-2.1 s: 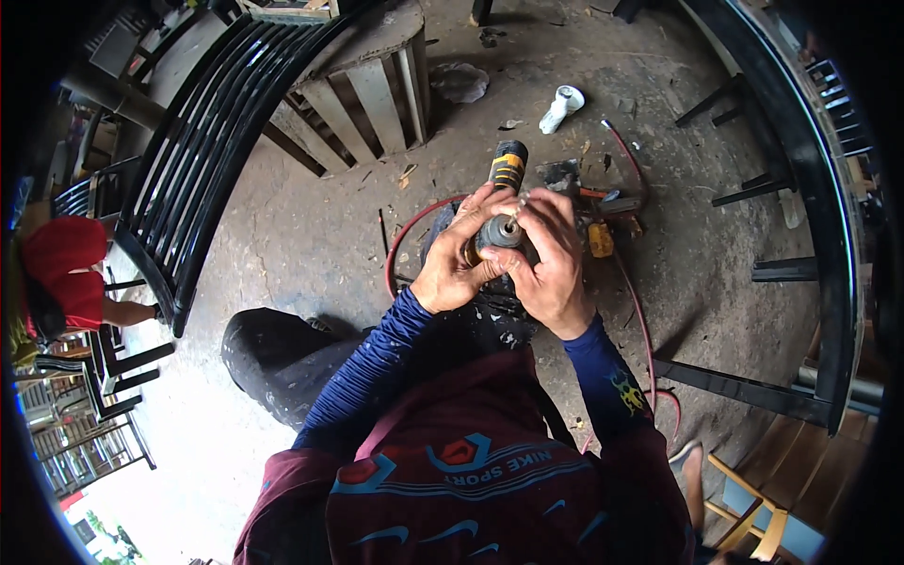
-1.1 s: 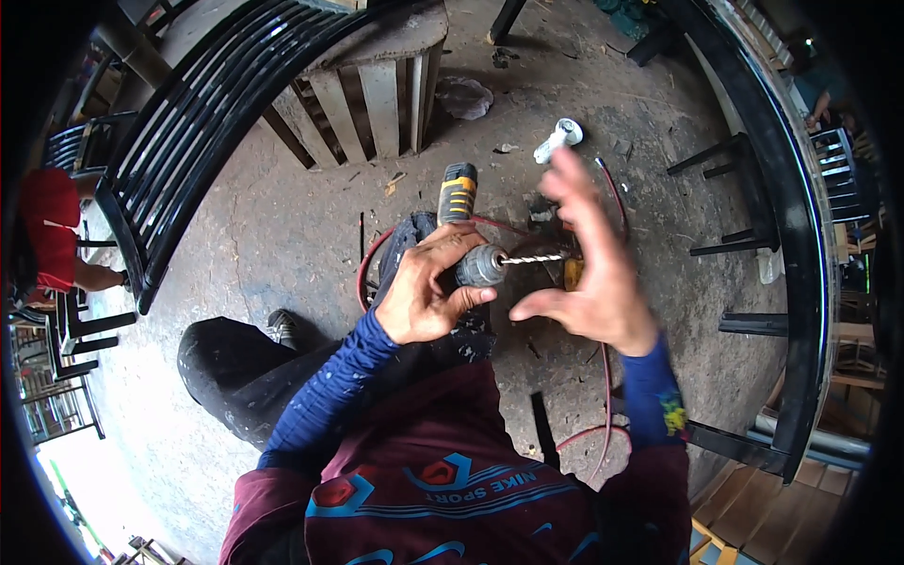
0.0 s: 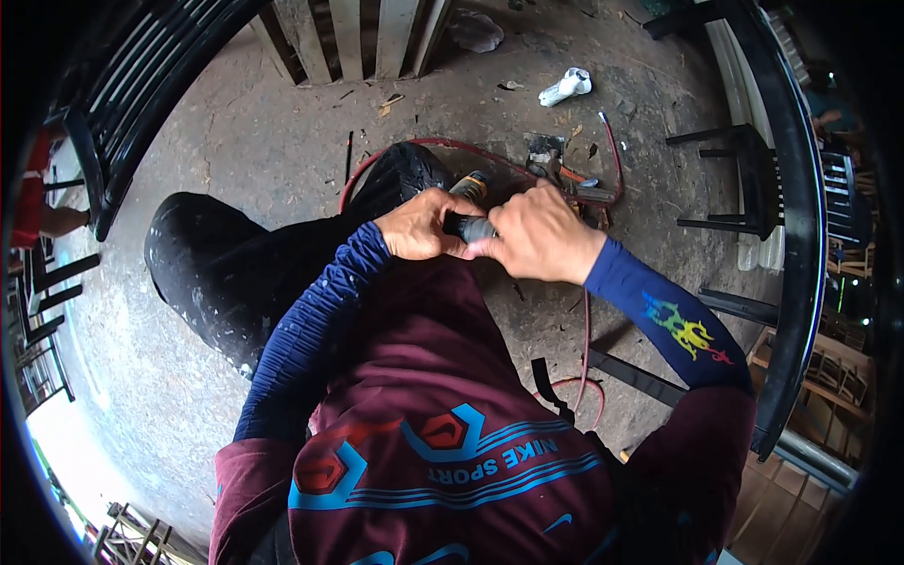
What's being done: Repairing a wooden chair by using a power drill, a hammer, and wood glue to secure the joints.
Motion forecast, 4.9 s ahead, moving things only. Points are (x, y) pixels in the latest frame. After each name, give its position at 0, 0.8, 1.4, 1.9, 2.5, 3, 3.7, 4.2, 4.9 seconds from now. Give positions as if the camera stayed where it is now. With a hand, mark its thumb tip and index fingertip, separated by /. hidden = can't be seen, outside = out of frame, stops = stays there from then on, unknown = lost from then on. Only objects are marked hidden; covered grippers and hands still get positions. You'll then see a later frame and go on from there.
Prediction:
yellow and black cordless drill: (466, 216) (477, 228) (465, 227) (437, 210) (447, 209) (451, 212) (445, 212) stops
left hand: (472, 256)/(488, 230) (474, 262)/(495, 231) (455, 261)/(482, 229) (425, 242)/(451, 200) (441, 239)/(464, 189) (443, 242)/(462, 207) stops
right hand: (486, 246)/(507, 226) (492, 264)/(495, 215) (492, 282)/(494, 183) (431, 239)/(443, 187) (443, 236)/(431, 194) (481, 198)/(477, 195) (486, 198)/(482, 180) (485, 185)/(479, 184) (480, 192)/(477, 188)

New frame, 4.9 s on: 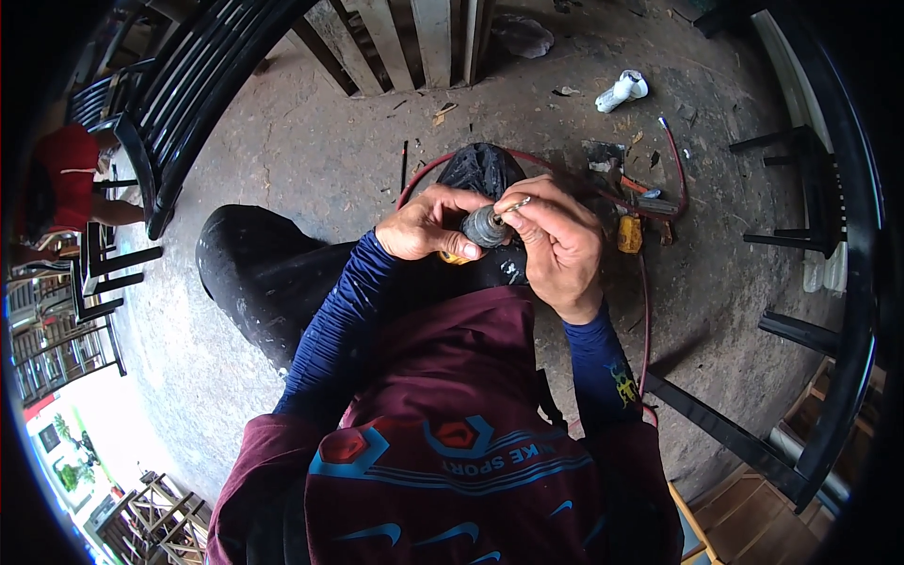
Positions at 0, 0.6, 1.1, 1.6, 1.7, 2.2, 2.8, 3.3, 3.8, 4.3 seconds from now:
yellow and black cordless drill: (480, 232) (480, 230) (486, 232) (495, 245) (496, 246) (495, 249) (490, 246) (487, 248) (492, 247) (494, 252)
left hand: (479, 259)/(503, 223) (478, 260)/(504, 224) (481, 264)/(512, 221) (490, 277)/(520, 234) (491, 276)/(518, 235) (487, 277)/(523, 232) (483, 281)/(519, 234) (476, 289)/(520, 234) (482, 286)/(518, 242) (486, 287)/(522, 238)
right hand: (513, 208)/(510, 203) (498, 226)/(495, 196) (477, 252)/(496, 200) (488, 259)/(519, 203) (494, 259)/(507, 212) (510, 249)/(495, 223) (492, 265)/(496, 218) (477, 286)/(494, 218) (482, 274)/(502, 209) (481, 281)/(502, 211)

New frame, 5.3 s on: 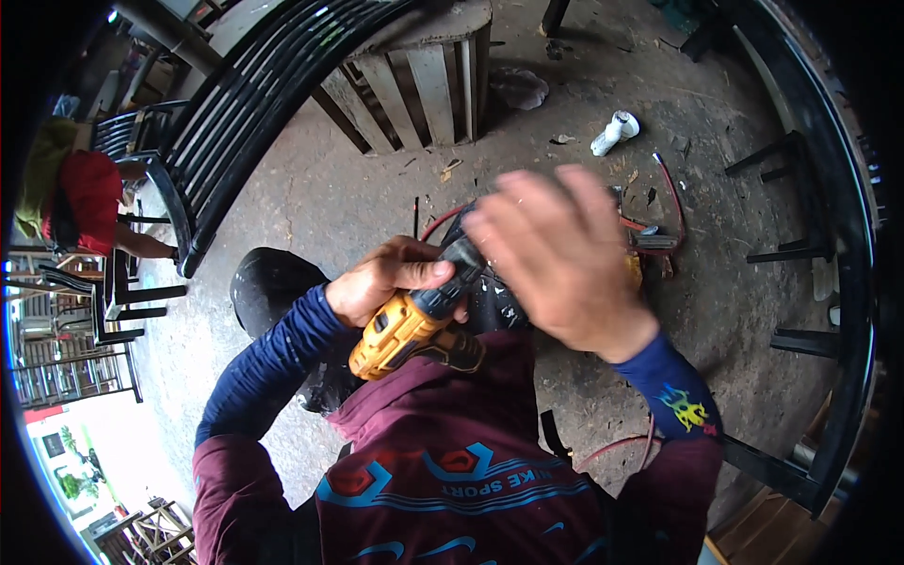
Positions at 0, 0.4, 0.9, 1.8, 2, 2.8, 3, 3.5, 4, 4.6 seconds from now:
yellow and black cordless drill: (414, 322) (391, 371) (421, 385) (427, 398) (436, 394) (460, 231) (459, 235) (477, 214) (469, 239) (436, 261)
left hand: (450, 264)/(468, 283) (407, 370)/(440, 349) (463, 359)/(465, 346) (467, 366)/(465, 345) (470, 355)/(467, 339) (430, 169)/(454, 166) (425, 171)/(440, 171) (410, 150)/(430, 158) (409, 176)/(424, 180) (373, 210)/(379, 210)
right hand: (503, 256)/(506, 228) (396, 307)/(408, 294) (431, 310)/(443, 300) (430, 323)/(442, 316) (439, 311)/(449, 307) (439, 257)/(437, 239) (438, 255)/(441, 234) (446, 246)/(444, 248) (432, 278)/(429, 246) (407, 297)/(402, 278)

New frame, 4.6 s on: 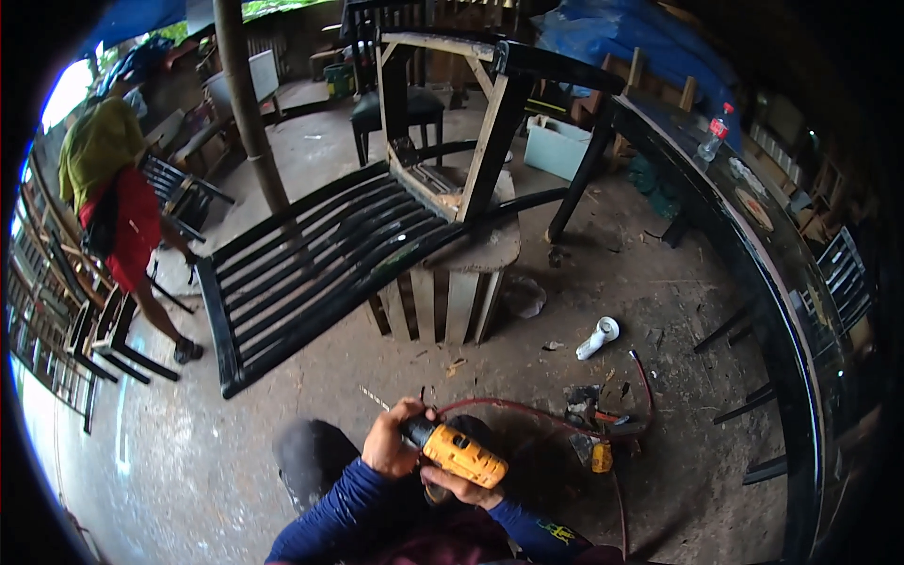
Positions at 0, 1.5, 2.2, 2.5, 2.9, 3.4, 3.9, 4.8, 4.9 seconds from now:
yellow and black cordless drill: (455, 452) (661, 277) (613, 149) (611, 143) (615, 145) (632, 302) (525, 319) (471, 217) (471, 217)
black slat-back wooden chair frame: (410, 201) (423, 158) (423, 177) (422, 185) (426, 198) (424, 236) (440, 250) (424, 197) (417, 202)
left hand: (414, 406)/(418, 407) (511, 120)/(458, 111) (524, 141)/(464, 117) (511, 139)/(452, 113) (517, 146)/(456, 116) (325, 359)/(345, 390) (301, 391)/(311, 398) (290, 354)/(299, 358) (286, 340)/(288, 344)
right hand: (424, 474)/(421, 459) (641, 268)/(638, 273) (592, 107)/(592, 126) (585, 105)/(590, 122) (596, 108)/(597, 126) (623, 300)/(625, 299) (533, 330)/(548, 307) (450, 67)/(468, 57) (447, 77)/(465, 65)

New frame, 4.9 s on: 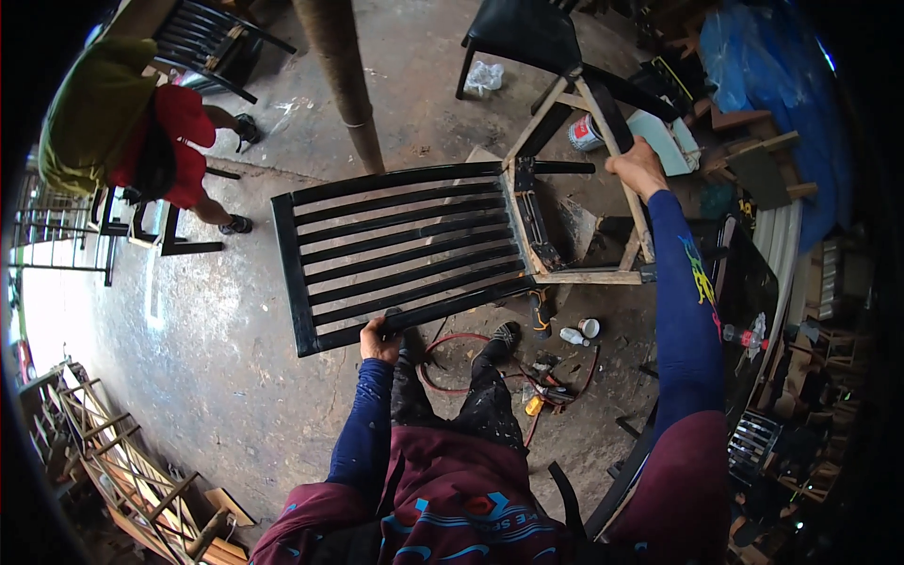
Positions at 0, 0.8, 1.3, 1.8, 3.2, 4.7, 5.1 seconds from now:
black slat-back wooden chair frame: (516, 219) (373, 484) (425, 470) (451, 389) (444, 391) (462, 385) (456, 380)
claw hammer with orange handle: hidden (550, 403) (550, 403) (550, 403) (550, 403) (550, 378) (554, 370)
right hand: (609, 166)/(638, 138) outside/(645, 543) (445, 512)/(454, 508) (407, 445)/(411, 445) outside (558, 378)/(559, 375) (558, 366)/(559, 363)

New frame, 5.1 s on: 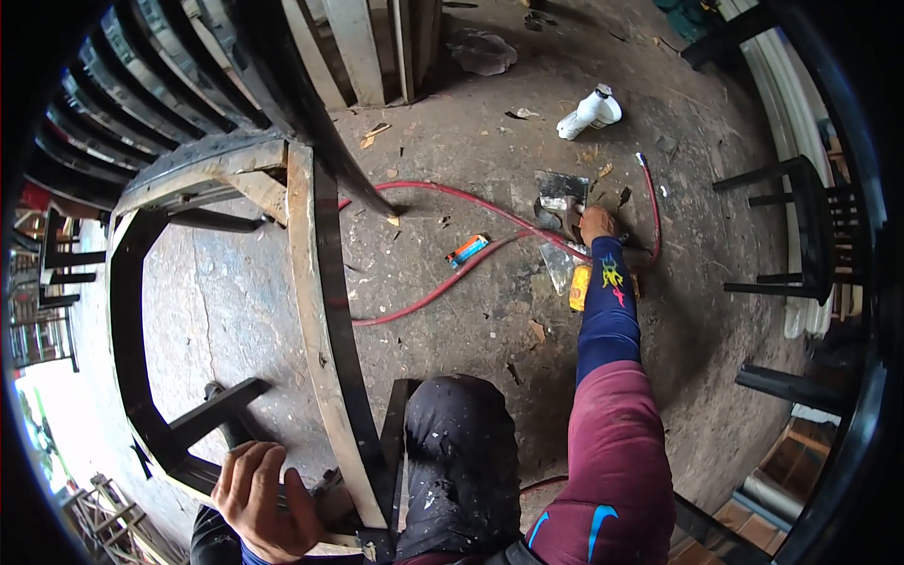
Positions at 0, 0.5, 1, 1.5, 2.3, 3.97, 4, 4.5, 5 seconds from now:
black slat-back wooden chair frame: (205, 167) (162, 215) (211, 153) (181, 171) (234, 140) (172, 156) (169, 158) (157, 176) (164, 215)
claw hammer with orange handle: (579, 215) (666, 159) (82, 431) (111, 423) (354, 399) (389, 95) (372, 91) (133, 476) (122, 416)
left hand: (290, 477)/(278, 453) (289, 455)/(272, 438) (157, 407)/(173, 391) (163, 423)/(174, 401) (140, 387)/(149, 394) (202, 460)/(206, 433) (203, 460)/(206, 433) (202, 458)/(203, 434) (232, 444)/(219, 432)
right hand: (585, 221)/(585, 218) (699, 133)/(690, 114) (96, 442)/(76, 424) (122, 412)/(107, 399) (398, 256)/(403, 236) (438, 95)/(441, 73) (440, 85)/(441, 62) (170, 444)/(154, 430) (101, 416)/(106, 410)

